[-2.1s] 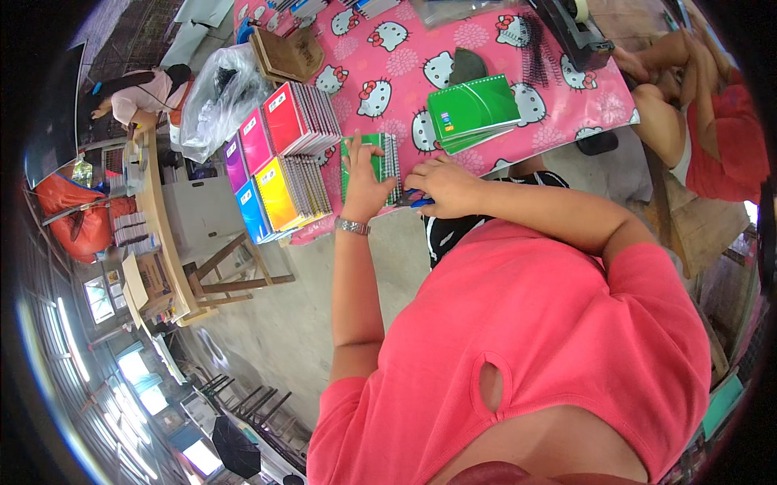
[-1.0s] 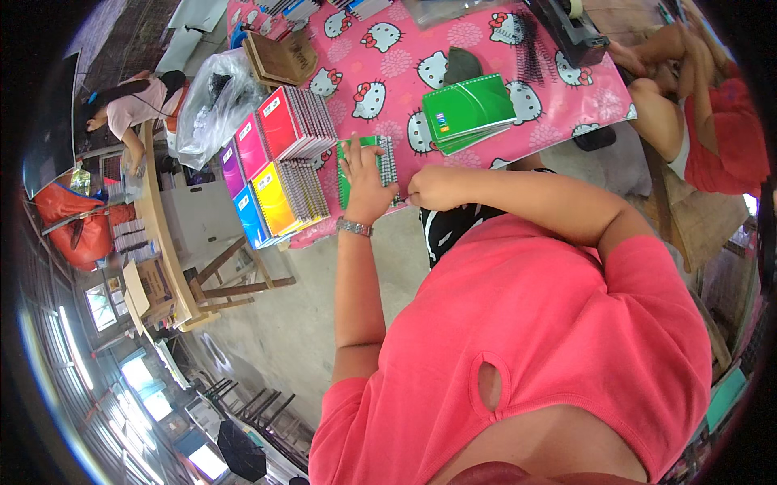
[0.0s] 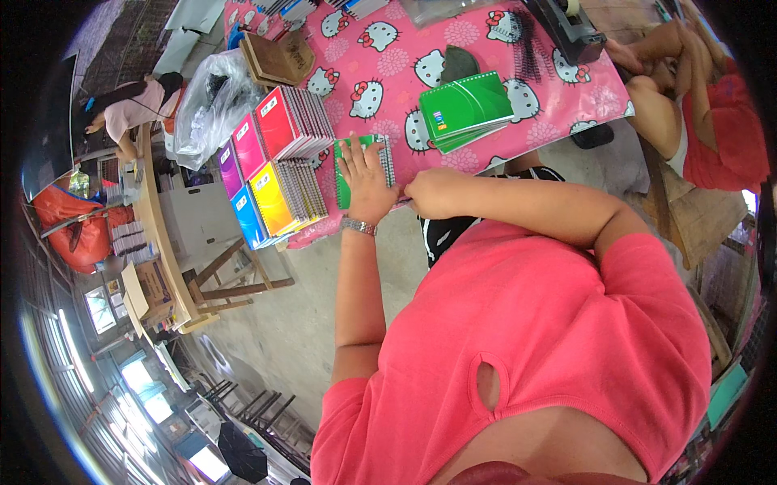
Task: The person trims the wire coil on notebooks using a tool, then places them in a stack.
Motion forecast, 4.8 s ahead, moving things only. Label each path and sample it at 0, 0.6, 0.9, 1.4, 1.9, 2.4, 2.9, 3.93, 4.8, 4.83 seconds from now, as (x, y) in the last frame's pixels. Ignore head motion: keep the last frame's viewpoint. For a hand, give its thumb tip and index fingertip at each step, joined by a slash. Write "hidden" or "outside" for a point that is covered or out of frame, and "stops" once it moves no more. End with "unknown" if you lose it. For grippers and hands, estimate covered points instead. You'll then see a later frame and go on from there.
blue-handled cutting pliers: (407, 201) (410, 200) (405, 198) (426, 187) (374, 177) (375, 62) (411, 74) stops
stack of green spiral notebooks: (365, 169) (365, 169) (365, 169) (365, 169) (336, 173) (327, 178) stops
pile of unbound green notebooks: (466, 110) (466, 110) (466, 110) (466, 110) (466, 110) (466, 110) (466, 110) (465, 151) (484, 140) (486, 139)
right hand: (415, 207)/(425, 203) (424, 202)/(416, 189) (419, 197)/(414, 189) (397, 180)/(409, 176) (355, 178)/(361, 182) (375, 75)/(373, 58) (475, 70)/(483, 42) (471, 144)/(475, 106) (514, 42)/(513, 31) (516, 41)/(514, 31)

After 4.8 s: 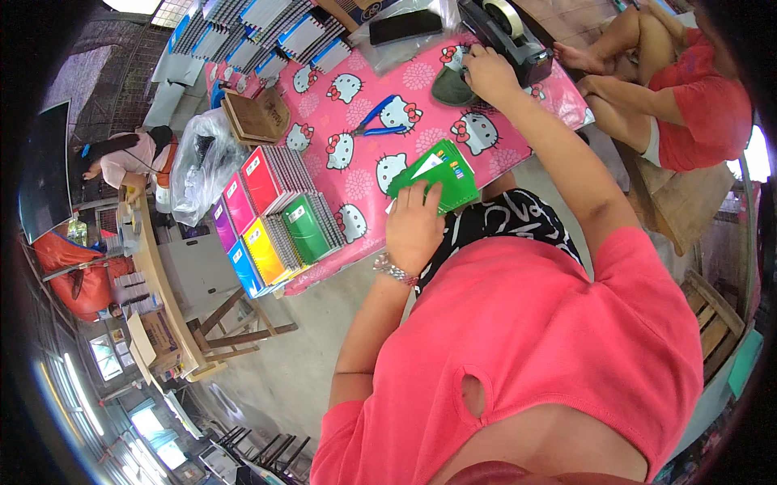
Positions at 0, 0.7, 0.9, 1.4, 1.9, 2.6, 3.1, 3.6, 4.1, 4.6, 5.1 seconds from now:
pile of unbound green notebooks: (437, 181) (421, 179) stops
dark green wedge-shaped block: (453, 87) (453, 87) (453, 87) (453, 87) (453, 87) (435, 127) (442, 174) (438, 184) (457, 106) stops
green notebook: (422, 172) (417, 171) (427, 181) (429, 182) (429, 191) (422, 200) (423, 198) (415, 202) (416, 180) stops
left hand: (433, 211)/(436, 183) (421, 178)/(408, 172) (426, 189)/(416, 183) (427, 190)/(421, 181) (431, 195)/(427, 181) (425, 202)/(409, 189) (431, 202)/(414, 192) (429, 204)/(410, 190) (399, 196)/(392, 185) stops
right hand: (471, 72)/(469, 62) (440, 179)/(428, 153) (448, 172)/(440, 165) (456, 177)/(446, 168) (440, 151)/(434, 138) (438, 150)/(427, 124) (458, 189)/(432, 181) (447, 193)/(423, 183) (429, 155)/(428, 134) (425, 187)/(426, 169) (426, 187)/(421, 172)

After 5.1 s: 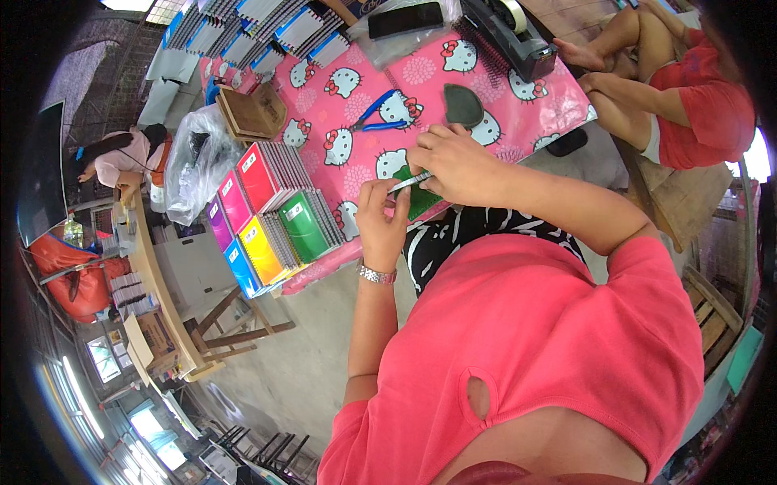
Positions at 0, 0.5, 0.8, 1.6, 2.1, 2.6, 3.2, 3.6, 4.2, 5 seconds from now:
blue-handled cutting pliers: (378, 116) (378, 116) (378, 116) (378, 116) (378, 116) (376, 114) (422, 200) (420, 218) (436, 241) (464, 225)
dark green wedge-shaped block: (463, 104) (458, 111) (440, 165) (419, 182) (446, 93) (460, 91) stops
green notebook: (414, 182) (428, 192) (431, 195) (433, 192) (426, 176) (417, 190) (421, 187) (426, 173) (416, 172) (412, 191)
left hand: (405, 192)/(398, 181) (414, 199)/(404, 188) (420, 199)/(411, 189) (420, 196)/(403, 184) (406, 193)/(393, 185) (391, 208)/(386, 202) (403, 198)/(397, 192) (399, 202)/(394, 188) (391, 206)/(388, 196) (390, 232)/(393, 238)
right hand: (428, 184)/(423, 168) (462, 133)/(456, 113) (451, 177)/(439, 171) (429, 178)/(420, 176) (435, 110)/(435, 90) (395, 126)/(399, 112) (460, 225)/(433, 182) (455, 244)/(429, 199) (453, 246)/(426, 218) (484, 225)/(468, 206)

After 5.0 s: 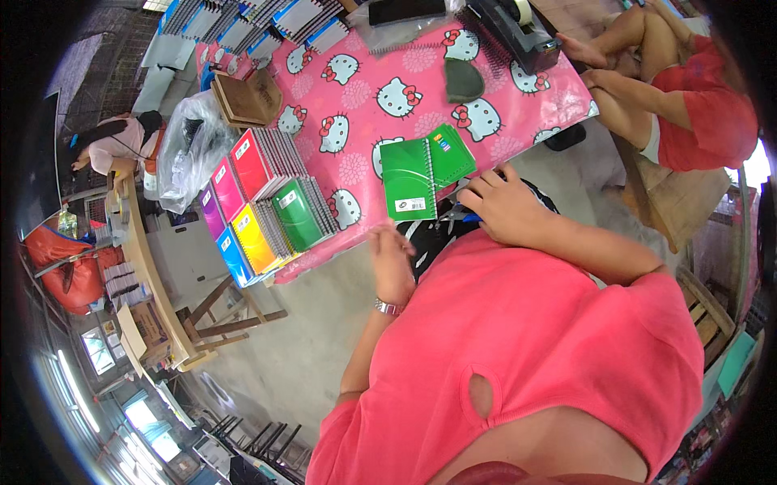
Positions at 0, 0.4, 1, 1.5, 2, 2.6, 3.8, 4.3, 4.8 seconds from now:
blue-handled cutting pliers: (461, 216) (454, 215) (452, 216) (456, 212) (463, 213) (475, 131) (485, 116) stops
green notebook: (409, 179) (409, 178) (407, 178) (348, 203) (297, 213) stops
green notebook: hidden hidden hidden hidden hidden hidden (425, 164) (426, 162) (408, 171)
black wire coil: (409, 47) (409, 47) (409, 47) (409, 47) (409, 47) (409, 47) (389, 91) (396, 94) (420, 116)
left hand: (386, 220)/(389, 227) (422, 211)/(435, 220) (421, 212)/(427, 223) (391, 225)/(402, 221) (314, 232)/(325, 227) (321, 237)/(332, 237) (452, 190)/(453, 171) (444, 191)/(448, 169) (425, 177)/(424, 159)
right hand: (482, 216)/(467, 197) (473, 221)/(463, 198) (466, 217)/(462, 201) (460, 235)/(454, 215) (469, 234)/(457, 207) (484, 142)/(469, 110) (414, 76)/(411, 61) (426, 95)/(416, 86) (455, 123)/(433, 109)

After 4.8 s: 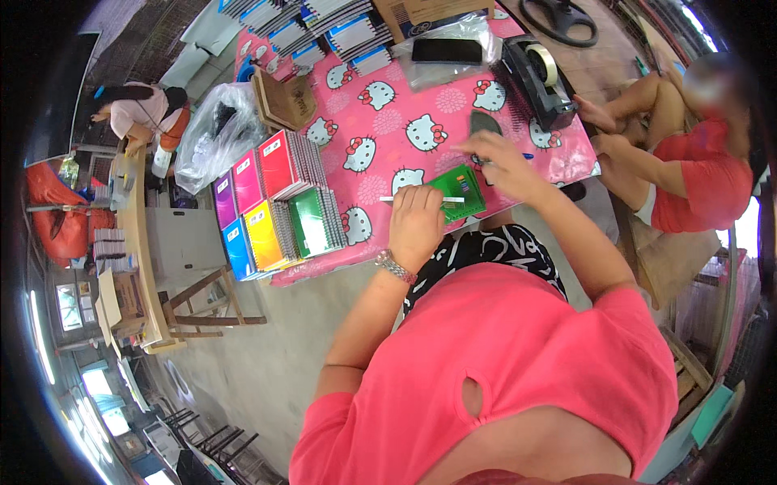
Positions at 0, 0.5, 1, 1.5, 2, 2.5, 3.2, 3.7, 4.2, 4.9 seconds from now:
blue-handled cutting pliers: (526, 156) (526, 156) (526, 156) (526, 156) (526, 156) (526, 156) (526, 156) (526, 156) (499, 178) (425, 229)
dark green wedge-shaped block: (484, 126) (484, 126) (484, 126) (480, 144) (469, 196) (463, 202) (431, 192) (444, 159) (467, 130) (467, 130)
green notebook: (425, 200) (424, 205) (427, 203) (435, 203) (446, 202) (443, 201) (443, 200) (441, 192) (431, 177) (428, 180)
black wire coil: (449, 153) (469, 189) (465, 196) hidden hidden hidden hidden hidden hidden hidden
left hand: (438, 208)/(441, 192) (452, 211)/(446, 201) (461, 212)/(460, 199) (458, 214)/(456, 200) (461, 215)/(450, 198) (462, 213)/(446, 194) (427, 205)/(420, 190) (428, 201)/(418, 189) (406, 199)/(403, 190) (404, 205)/(402, 191)
right hand: (474, 165)/(457, 149) (486, 197)/(476, 190) (483, 208)/(472, 187) (489, 152)/(481, 136) (494, 205)/(466, 189) (494, 207)/(467, 189) (467, 192)/(442, 179) (453, 175)/(441, 159) (509, 202)/(511, 171) (442, 246)/(429, 204)

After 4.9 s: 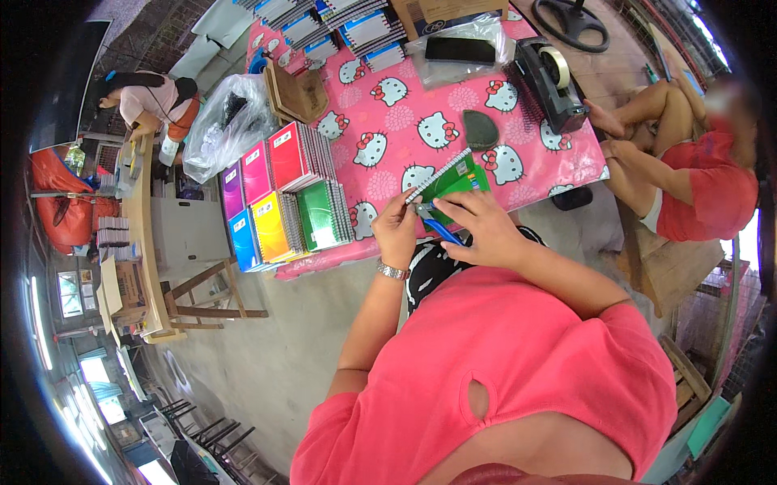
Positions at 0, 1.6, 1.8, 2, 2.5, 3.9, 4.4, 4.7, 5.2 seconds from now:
blue-handled cutting pliers: (437, 226) (473, 244) (471, 245) (475, 244) (488, 216) (505, 160) (504, 164) stops
green notebook: (438, 178) (437, 207) (436, 208) (435, 208) (392, 206) (315, 207) (316, 206) (321, 215) (374, 200)
left hand: (414, 202)/(412, 188) (441, 236)/(449, 245) (440, 237)/(452, 247) (438, 236)/(453, 244) (404, 241)/(419, 242) (348, 197)/(327, 185) (334, 225)/(314, 197) (305, 216)/(291, 189) (344, 219)/(341, 204)
right hand: (451, 245)/(440, 201) (483, 247)/(482, 238) (481, 251)/(480, 237) (479, 254)/(478, 234) (488, 238)/(479, 210) (505, 178)/(503, 151) stops

